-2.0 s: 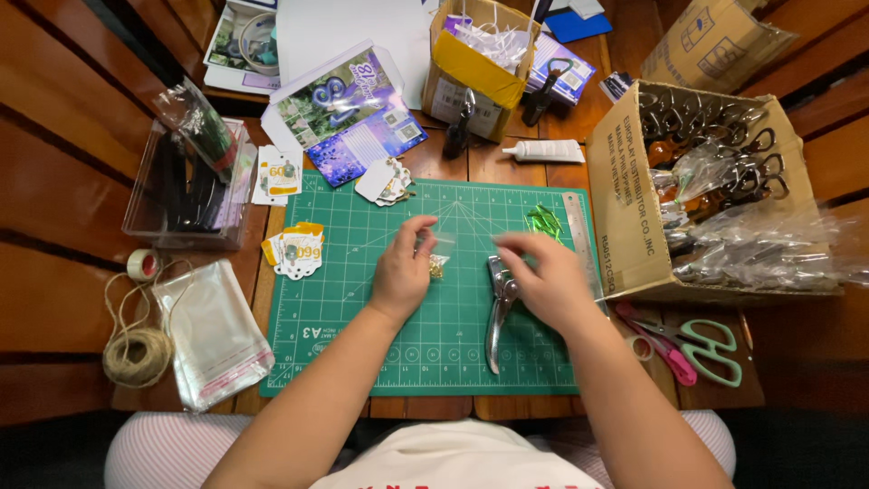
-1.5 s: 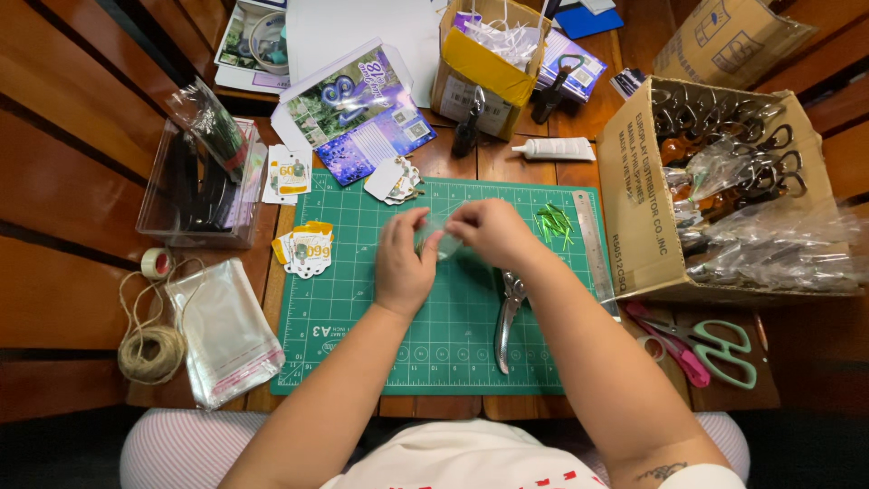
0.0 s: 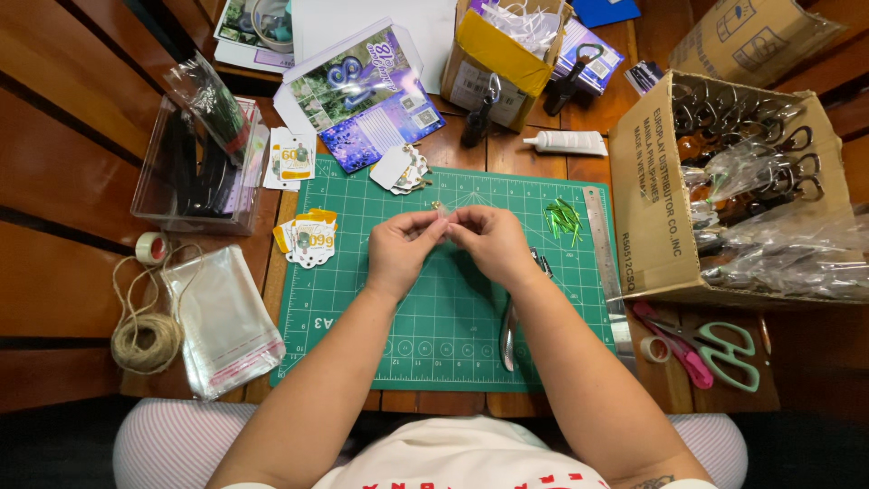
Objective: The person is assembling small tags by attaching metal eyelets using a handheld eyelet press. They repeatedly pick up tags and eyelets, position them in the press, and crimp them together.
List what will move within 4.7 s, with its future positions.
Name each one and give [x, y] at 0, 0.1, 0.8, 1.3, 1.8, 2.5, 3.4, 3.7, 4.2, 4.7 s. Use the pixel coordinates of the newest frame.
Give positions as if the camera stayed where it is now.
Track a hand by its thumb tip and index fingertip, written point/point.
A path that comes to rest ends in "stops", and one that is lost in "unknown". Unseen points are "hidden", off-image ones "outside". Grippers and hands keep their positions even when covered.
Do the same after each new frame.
small clear bag of gold eyelets: [440, 215] [440, 214] [442, 214] [443, 213] [443, 222] [449, 227] [441, 231] [411, 221] [392, 216] [392, 219]
left hand: [447, 219]/[442, 210] [446, 218]/[442, 211] [437, 218]/[438, 209] [439, 225]/[444, 227] [442, 232]/[434, 247] [461, 254]/[449, 207] [449, 242]/[443, 203] [416, 218]/[405, 193] [402, 215]/[390, 191] [401, 221]/[391, 199]
right hand: [445, 228]/[444, 224] [444, 228]/[443, 223] [446, 223]/[444, 223] [440, 218]/[445, 230] [449, 225]/[453, 233] [465, 221]/[458, 216] [453, 238]/[447, 220] [420, 238]/[420, 218] [402, 227]/[406, 214] [406, 231]/[410, 220]

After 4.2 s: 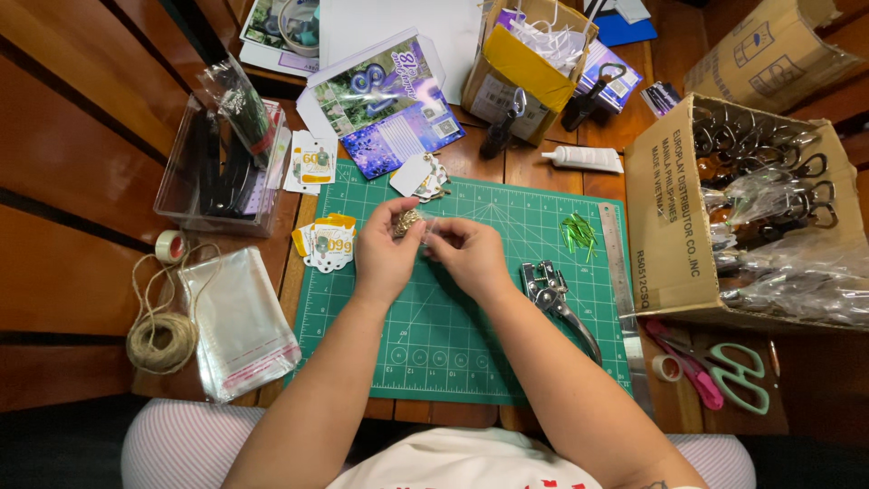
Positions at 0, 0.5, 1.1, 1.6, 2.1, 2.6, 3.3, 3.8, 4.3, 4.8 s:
silver handheld eyelet press: [547, 295] [547, 295] [547, 295] [547, 295] [547, 295] [547, 295] [546, 297] [586, 284] [619, 277] [689, 262]
white and yellow paper tag: hidden hidden hidden hidden hidden hidden hidden [340, 217] [449, 235] [471, 247]
left hand: [422, 224]/[411, 200] [421, 229]/[412, 207] [406, 232]/[411, 210] [424, 241]/[405, 208] [414, 234]/[410, 201] [407, 234]/[401, 203] [345, 247]/[320, 207] [356, 224]/[339, 220] [434, 214]/[433, 227] [467, 229]/[465, 232]
right hand: [421, 236]/[426, 223] [424, 240]/[428, 228] [428, 246]/[425, 239] [471, 257]/[461, 245] [461, 270]/[455, 255] [532, 298]/[539, 276] [560, 320]/[564, 313] [569, 310]/[559, 303] [585, 303]/[578, 297] [636, 324]/[601, 306]

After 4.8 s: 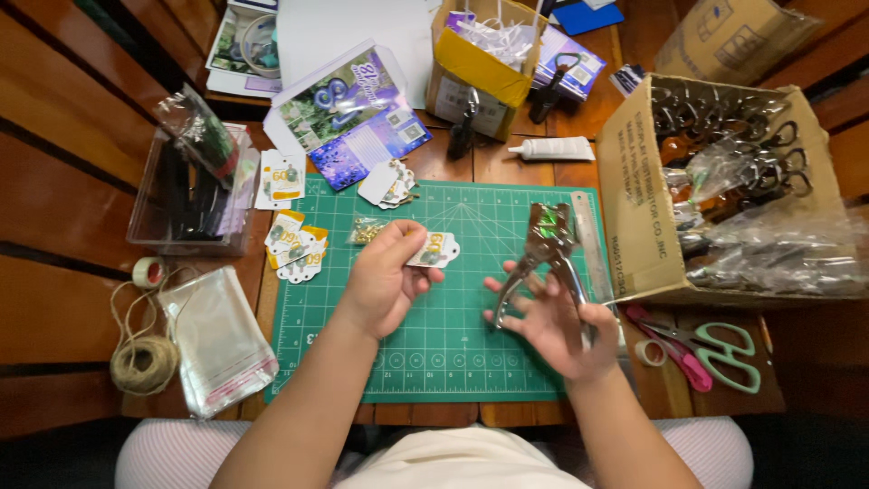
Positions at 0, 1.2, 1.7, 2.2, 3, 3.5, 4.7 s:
silver handheld eyelet press: [546, 250] [476, 211] [482, 205] [476, 200] [479, 195] [481, 193] [492, 204]
white and yellow paper tag: [430, 249] [449, 218] [443, 209] [452, 208] stops
left hand: [424, 231]/[423, 234] [446, 213]/[451, 214] [437, 205]/[443, 205] [445, 197]/[460, 200] [440, 199]/[454, 200] [441, 198]/[453, 200] [442, 204]/[460, 210]
right hand: [587, 312]/[555, 297] [550, 229]/[544, 210] [556, 216]/[549, 199] [564, 219]/[536, 195] [570, 217]/[536, 190] [566, 217]/[535, 188] [568, 230]/[547, 207]

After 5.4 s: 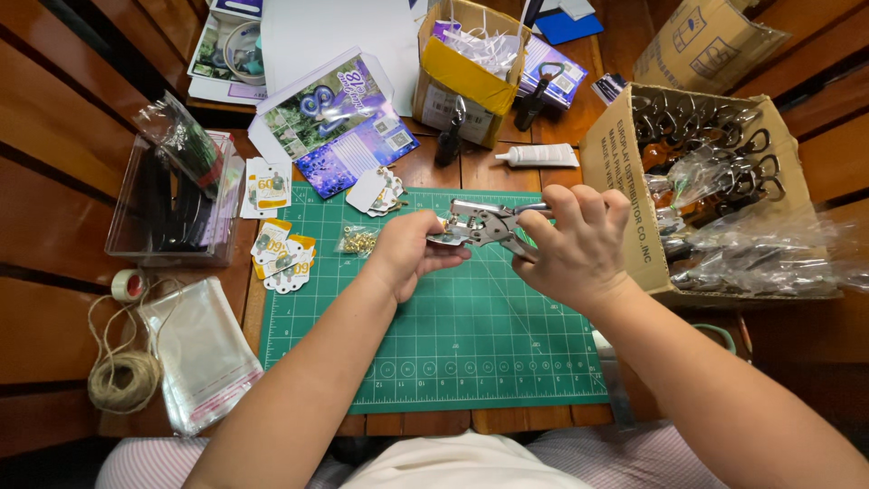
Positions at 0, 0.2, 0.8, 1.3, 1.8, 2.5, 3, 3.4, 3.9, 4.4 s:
silver handheld eyelet press: [494, 227] [487, 230] [472, 266] [445, 311] [445, 311] [445, 311] [445, 311] [445, 311] [462, 273] [487, 281]
white and yellow paper tag: [444, 234] [440, 235] [384, 217] [366, 234] [369, 237] [398, 235] [406, 237] [420, 245] [415, 256] [415, 260]
single gold eyelet: hidden hidden hidden hidden hidden [412, 225] [418, 225] [432, 240] [427, 249] [428, 253]
left hand: [443, 225]/[449, 227] [444, 232]/[448, 228] [380, 216]/[368, 207] [359, 223]/[355, 219] [364, 230]/[361, 221] [398, 227]/[403, 223] [410, 227]/[415, 224] [418, 236]/[418, 236] [419, 244]/[419, 246] [419, 244]/[416, 254]
right hand: [529, 230]/[535, 229] [528, 232]/[533, 234] [480, 305]/[516, 268] [437, 269]/[443, 247] [401, 243]/[397, 242] [417, 226]/[418, 217] [421, 226]/[425, 221] [453, 225]/[452, 218] [473, 344]/[506, 272] [540, 313]/[511, 285]

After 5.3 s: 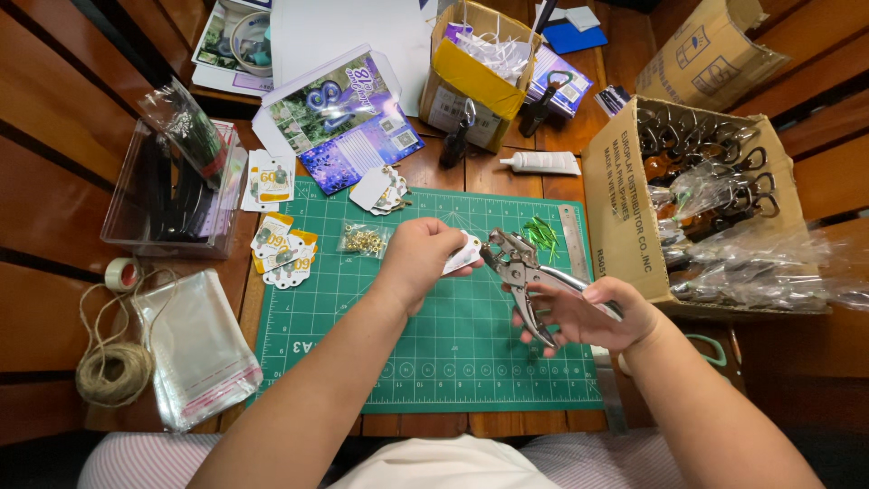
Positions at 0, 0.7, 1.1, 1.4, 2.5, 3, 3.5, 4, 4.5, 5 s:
silver handheld eyelet press: [517, 270] [516, 267] [514, 268] [514, 266] [511, 272] [494, 281] [485, 257] [480, 258] [483, 267] [481, 266]
white and yellow paper tag: [462, 253] [463, 253] [463, 253] [463, 252] [460, 253] [453, 232] [466, 232] stops
left hand: [466, 241]/[462, 250] [461, 243]/[456, 250] [463, 243]/[455, 250] [463, 241]/[454, 249] [461, 240]/[454, 248] [432, 193]/[426, 203] [511, 282]/[504, 300] [511, 288]/[509, 309] [502, 308]/[499, 312] [510, 309]/[503, 314]
right hand: [594, 300]/[523, 295] [588, 295]/[511, 289] [588, 297]/[509, 284] [587, 297]/[507, 282] [573, 314]/[505, 290] [547, 354]/[472, 324] [506, 339]/[453, 304] [490, 334]/[434, 313] [478, 357]/[436, 320] [475, 359]/[439, 335]

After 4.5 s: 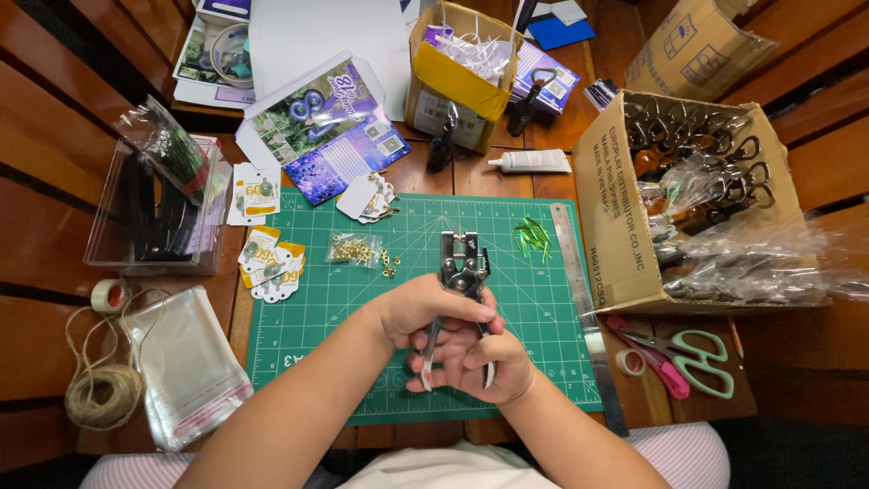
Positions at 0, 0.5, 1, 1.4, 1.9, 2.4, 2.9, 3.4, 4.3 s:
silver handheld eyelet press: [463, 277] [463, 278] [459, 271] [470, 266] [476, 282] [485, 296] [492, 304] stops
white and yellow paper tag: [454, 244] [454, 242] [448, 234] [458, 230] [456, 232] [453, 244] [433, 240] [408, 231] [443, 258]
single gold eyelet: hidden hidden hidden hidden hidden hidden [448, 232] [431, 218] [465, 247]
left hand: [491, 314]/[489, 318] [498, 315]/[492, 321] [496, 300]/[487, 321] [490, 280]/[509, 297] [440, 235]/[452, 205] [452, 243]/[449, 221] [438, 236]/[423, 223] [417, 222]/[415, 217] [461, 254]/[456, 248]
right hand: [470, 364]/[425, 328] [467, 366]/[429, 344] [459, 357]/[432, 352] [477, 353]/[437, 330] [494, 366]/[444, 340] [535, 342]/[423, 312] [543, 324]/[433, 322] [497, 342]/[508, 283] [466, 247]/[471, 247]

